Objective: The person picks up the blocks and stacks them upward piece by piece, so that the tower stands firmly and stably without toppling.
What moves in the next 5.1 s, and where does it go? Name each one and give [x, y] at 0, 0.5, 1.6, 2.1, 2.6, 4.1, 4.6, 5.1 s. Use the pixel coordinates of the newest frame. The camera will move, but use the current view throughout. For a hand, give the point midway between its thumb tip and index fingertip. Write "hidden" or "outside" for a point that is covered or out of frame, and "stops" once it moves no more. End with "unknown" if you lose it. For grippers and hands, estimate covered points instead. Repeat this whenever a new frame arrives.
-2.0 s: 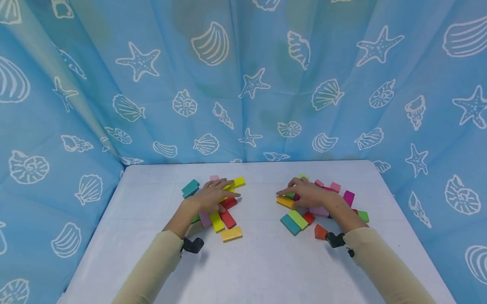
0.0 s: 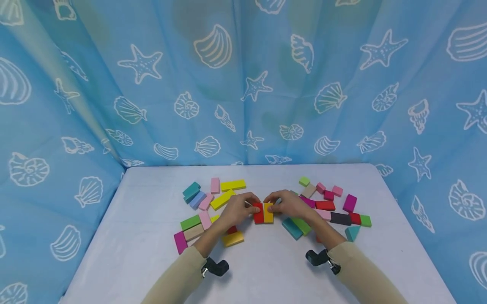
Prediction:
orange rectangular block: [233, 239] [233, 239] [233, 239] [235, 238] [236, 236] [249, 213] stops
teal rectangular block: [292, 228] [292, 228] [292, 228] [291, 228] [292, 226] [277, 213] stops
left hand: [262, 204] [264, 204] [254, 207] [246, 234] [245, 234] [254, 204] stops
right hand: [269, 204] [268, 204] [279, 206] [292, 225] [292, 221] [278, 203] stops

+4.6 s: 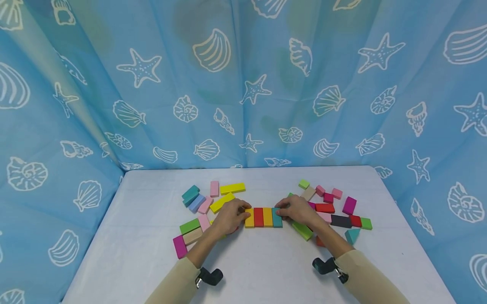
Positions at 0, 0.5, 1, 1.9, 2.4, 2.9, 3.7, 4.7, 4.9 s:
red rectangular block: [232, 230] [232, 230] [232, 230] [231, 224] [238, 207] [252, 201] stops
lime green rectangular block: [302, 231] [302, 231] [302, 231] [295, 229] [285, 209] [274, 201] [270, 204] stops
left hand: [255, 209] [255, 208] [248, 207] [238, 222] [240, 202] [253, 195] [256, 199] [250, 194] [237, 200]
right hand: [278, 207] [278, 207] [286, 207] [298, 228] [288, 205] [277, 195] [274, 198] [281, 192] [298, 191]

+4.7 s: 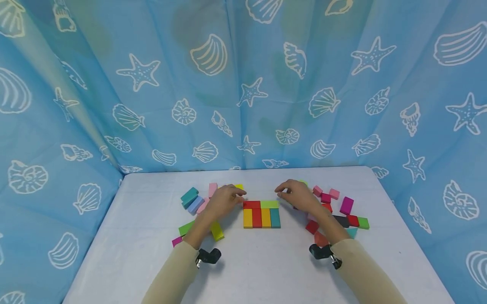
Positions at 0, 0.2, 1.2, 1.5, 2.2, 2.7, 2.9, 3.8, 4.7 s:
short yellow block: [217, 231] [217, 231] [218, 233] [223, 235] [250, 237] [253, 235] stops
magenta rectangular block: [303, 205] [303, 205] [303, 206] [303, 206] [277, 231] [276, 233] [276, 232] [271, 232] [271, 232]
left hand: [248, 196] [236, 202] [225, 225] [228, 227] [253, 233] [255, 230] [255, 229] [255, 224] [255, 225]
right hand: [279, 193] [295, 192] [307, 204] [306, 204] [282, 225] [283, 227] [283, 226] [278, 216] [278, 218]

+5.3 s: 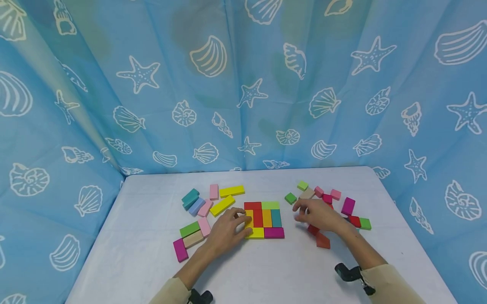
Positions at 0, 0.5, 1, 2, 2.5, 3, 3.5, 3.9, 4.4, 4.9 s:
pink rectangular block: [317, 221] [315, 221] [306, 215] [274, 216] stops
right hand: [296, 214] [314, 220] [304, 210] [276, 207] [276, 208] [275, 207] [277, 205] [281, 215] stops

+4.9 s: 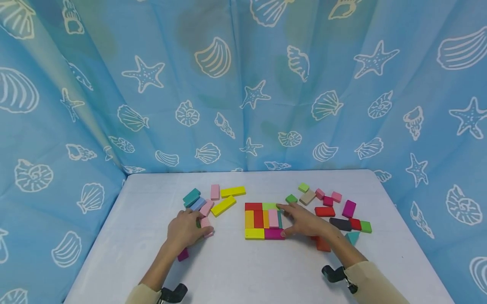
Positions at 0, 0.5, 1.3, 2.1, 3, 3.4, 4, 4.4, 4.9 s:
pink rectangular block: [205, 225] [225, 220] [255, 217] stops
long yellow block: [224, 206] [224, 206] [224, 206] [224, 206] [224, 206] [224, 206] [227, 202] [227, 203] [254, 206]
left hand: [214, 221] [232, 213] [259, 210] [258, 209] [259, 216] [259, 216] [235, 199] [230, 203] [257, 205]

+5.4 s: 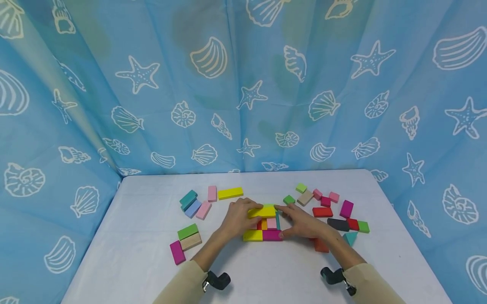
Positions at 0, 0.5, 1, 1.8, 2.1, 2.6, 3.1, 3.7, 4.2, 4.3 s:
left hand: [265, 210] [266, 210] [267, 210] [265, 210] [265, 210] [265, 210] [265, 211] [239, 192] [233, 196] [235, 196]

